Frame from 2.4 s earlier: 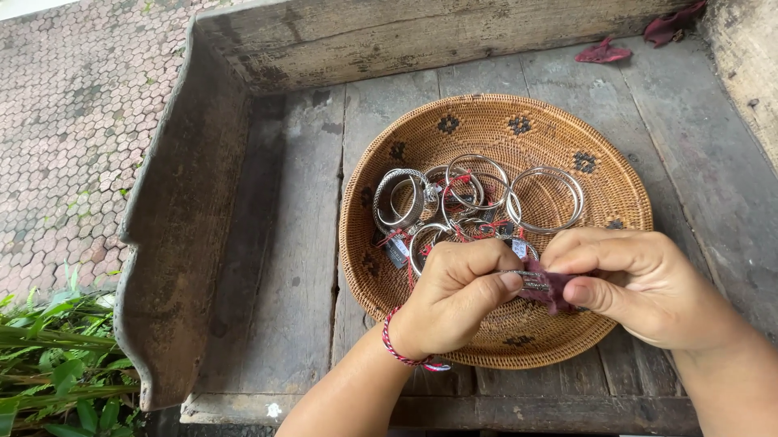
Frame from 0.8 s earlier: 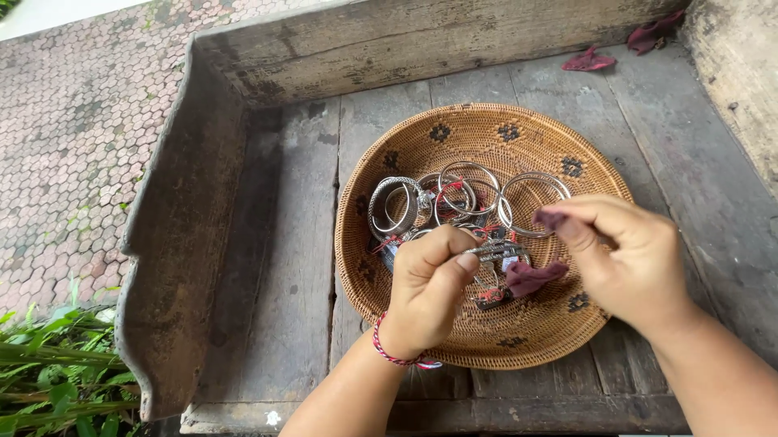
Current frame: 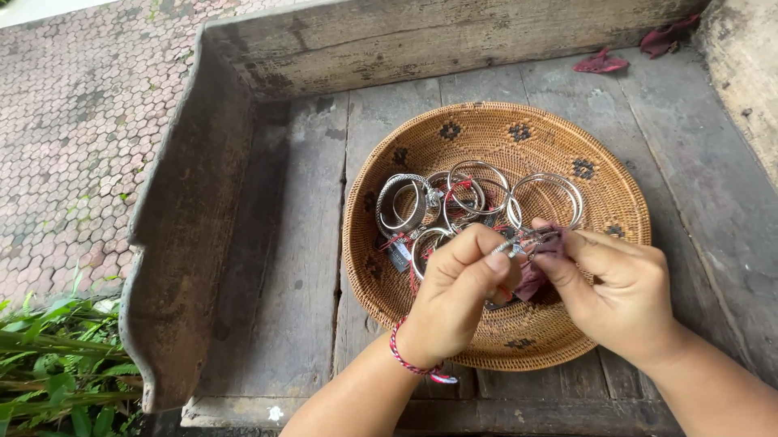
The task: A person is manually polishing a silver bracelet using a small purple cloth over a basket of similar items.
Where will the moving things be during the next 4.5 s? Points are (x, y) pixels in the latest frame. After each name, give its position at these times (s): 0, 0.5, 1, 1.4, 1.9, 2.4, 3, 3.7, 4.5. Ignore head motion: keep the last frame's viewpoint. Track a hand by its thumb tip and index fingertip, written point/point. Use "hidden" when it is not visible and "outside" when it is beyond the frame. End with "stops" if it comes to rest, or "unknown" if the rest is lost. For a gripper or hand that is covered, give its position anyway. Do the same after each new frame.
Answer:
silver bracelet with pale stone: (523, 246) (526, 282) (527, 292) (519, 279) (520, 280) (533, 259) (528, 254) (540, 270) (515, 277)
small purple polishing cloth: (550, 240) (547, 248) (541, 252) (566, 234) (543, 248) (551, 259) (548, 248) (559, 263) (550, 277)
left hand: (504, 258)/(506, 273) (510, 247)/(542, 218) (517, 247)/(547, 255) (502, 231)/(542, 236) (506, 235)/(545, 241) (534, 261)/(556, 249) (533, 270)/(542, 228) (541, 294)/(545, 239) (471, 222)/(501, 228)
right hand: (541, 257)/(542, 232) (545, 250)/(535, 228) (532, 250)/(539, 243) (568, 239)/(577, 230) (543, 254)/(546, 253) (532, 255)/(549, 256) (541, 245)/(549, 226) (530, 284)/(551, 268) (562, 279)/(533, 248)

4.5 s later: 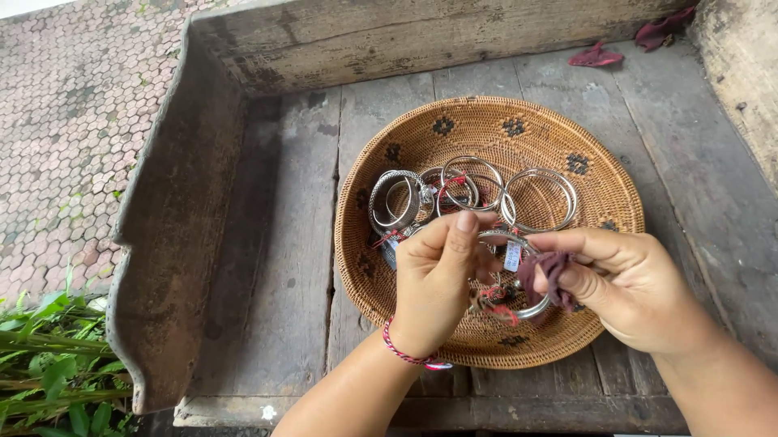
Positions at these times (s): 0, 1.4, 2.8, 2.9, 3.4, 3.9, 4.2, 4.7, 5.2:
silver bracelet with pale stone: (513, 274) (532, 280) (562, 278) (558, 282) (547, 293) (552, 288) (540, 282) (537, 279) (531, 277)
small purple polishing cloth: (548, 274) (548, 285) (606, 257) (594, 260) (570, 317) (600, 275) (605, 277) (594, 270) (563, 259)
left hand: (468, 218)/(498, 224) (531, 282)/(535, 291) (544, 306)/(553, 286) (544, 312)/(553, 292) (553, 335)/(556, 323) (540, 315)/(553, 255) (533, 298)/(556, 240) (529, 293)/(554, 246) (535, 299)/(546, 237)
right hand: (560, 276)/(532, 244) (561, 291)/(549, 273) (613, 263)/(602, 247) (597, 270)/(595, 257) (573, 321)/(575, 303) (602, 278)/(602, 268) (549, 273)/(556, 263) (555, 274)/(550, 264) (579, 262)/(562, 241)

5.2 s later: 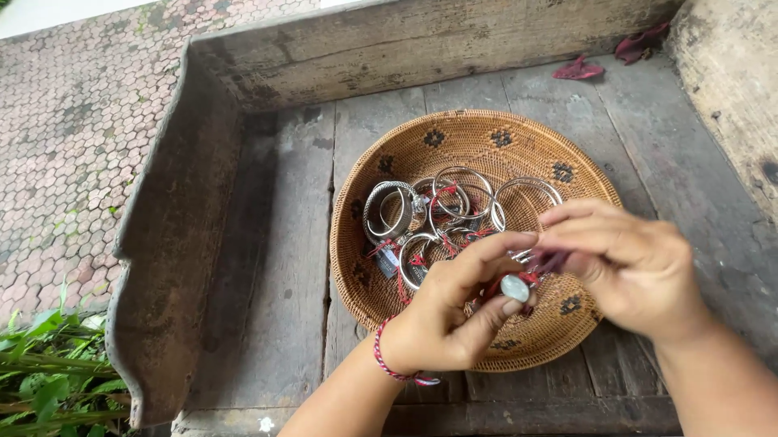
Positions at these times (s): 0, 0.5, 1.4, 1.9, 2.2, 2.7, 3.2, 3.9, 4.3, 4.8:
silver bracelet with pale stone: (518, 279) (528, 282) (518, 270) (519, 273) (524, 292) (508, 292) (473, 267) (479, 256) (473, 252) (462, 260)
small purple polishing cloth: (548, 261) (571, 276) (542, 278) (544, 271) (561, 294) (546, 294) (506, 275) (513, 255) (495, 262) (487, 260)
left hand: (522, 300)/(530, 241) (520, 307)/(534, 245) (499, 289)/(519, 299) (491, 299)/(507, 304) (487, 306)/(508, 312) (474, 296)/(487, 309) (451, 281)/(457, 292) (447, 267)/(475, 273) (470, 262)/(466, 280) (460, 263)/(448, 283)
right hand: (563, 264)/(547, 244) (580, 278)/(552, 261) (558, 277)/(543, 259) (565, 271)/(539, 263) (571, 299)/(551, 291) (559, 295)/(528, 296) (514, 278)/(500, 275) (520, 243)/(515, 251) (502, 267)/(489, 261) (497, 260)/(474, 251)

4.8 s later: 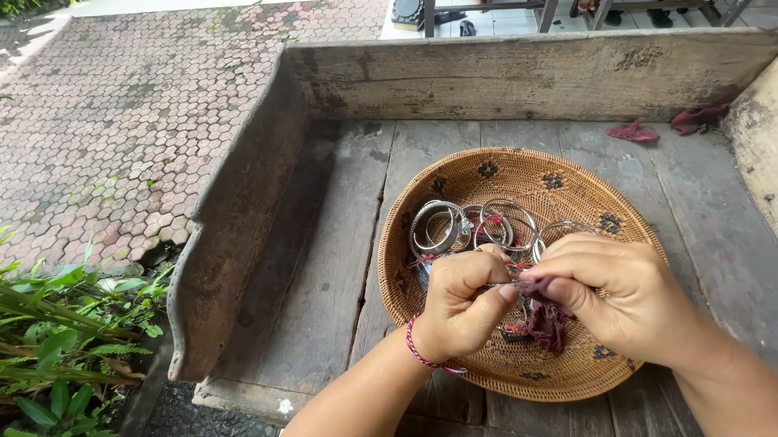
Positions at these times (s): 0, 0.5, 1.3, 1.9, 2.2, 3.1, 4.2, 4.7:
silver bracelet with pale stone: (514, 283) (517, 283) (546, 297) (544, 294) (580, 307) (568, 296) (526, 304) (548, 287)
small purple polishing cloth: (537, 288) (535, 287) (560, 296) (562, 312) (566, 323) (529, 311) (552, 306) (552, 278)
left hand: (514, 284)/(496, 302) (507, 287)/(487, 303) (544, 311)/(530, 330) (562, 325)/(560, 334) (544, 315)/(559, 334) (520, 308)/(533, 324) (543, 311)/(494, 323) (542, 299)/(542, 312)
right hand: (548, 288)/(525, 277) (544, 287)/(540, 290) (549, 315)/(542, 290) (617, 290)/(534, 269) (621, 287)/(551, 264) (543, 317)/(540, 300) (553, 334)/(549, 308) (574, 284)/(563, 269)

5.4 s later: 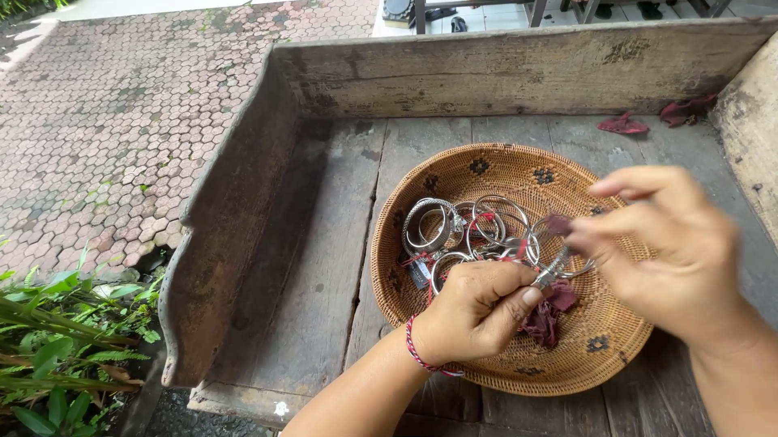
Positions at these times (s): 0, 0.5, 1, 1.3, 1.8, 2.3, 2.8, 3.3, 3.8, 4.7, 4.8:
silver bracelet with pale stone: (550, 265) (530, 277) (538, 272) (544, 269) (529, 288) (534, 276) (534, 269) (531, 282) (534, 278) (534, 276) (529, 287)
small purple polishing cloth: (558, 226) (535, 262) (550, 250) (551, 245) (528, 275) (537, 265) (549, 248) (527, 272) (530, 267) (534, 265) (527, 272)
left hand: (535, 293)/(532, 304) (532, 286)/(540, 292) (539, 295)/(533, 298) (539, 292)/(542, 293) (528, 290)/(548, 266) (534, 287)/(550, 259) (533, 285)/(538, 284) (523, 287)/(542, 271) (532, 287)/(540, 286) (532, 284)/(544, 275) (522, 285)/(543, 273)
right hand: (575, 233)/(581, 228) (554, 277)/(548, 256) (564, 269)/(569, 261) (564, 255)/(567, 248) (538, 295)/(544, 289) (546, 283)/(556, 281) (558, 258)/(566, 256) (534, 289)/(544, 283) (539, 286)/(542, 276) (544, 287)/(549, 275) (539, 289)/(546, 282)

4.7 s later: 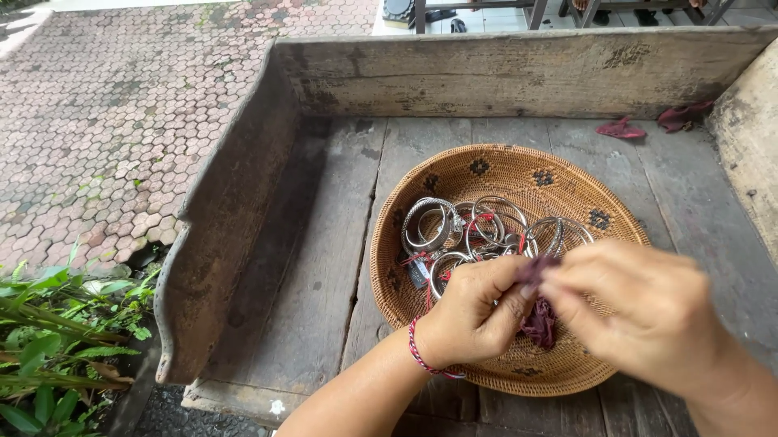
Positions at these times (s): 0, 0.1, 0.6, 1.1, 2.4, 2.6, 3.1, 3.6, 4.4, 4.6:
silver bracelet with pale stone: (535, 279) (530, 290) (537, 285) (541, 274) (543, 278) (539, 278) (532, 292) (548, 273) (526, 298) (541, 283)
small purple polishing cloth: (536, 268) (529, 276) (539, 271) (555, 250) (555, 252) (549, 259) (536, 275) (564, 241) (527, 287) (556, 259)
left hand: (533, 287)/(545, 279) (523, 289)/(544, 277) (537, 293)/(553, 288) (533, 293)/(541, 291) (534, 293)/(548, 291) (529, 290)/(541, 288) (532, 286)/(552, 277) (531, 290)/(543, 294) (520, 292)/(545, 286) (533, 293)/(549, 294)
right hand: (546, 291)/(551, 278) (541, 293)/(548, 285) (550, 290)/(553, 277) (562, 267)/(565, 258) (569, 273)/(571, 264) (558, 276)/(562, 267) (546, 294)/(551, 281) (576, 252)/(580, 243) (543, 302)/(537, 291) (568, 277)/(571, 264)

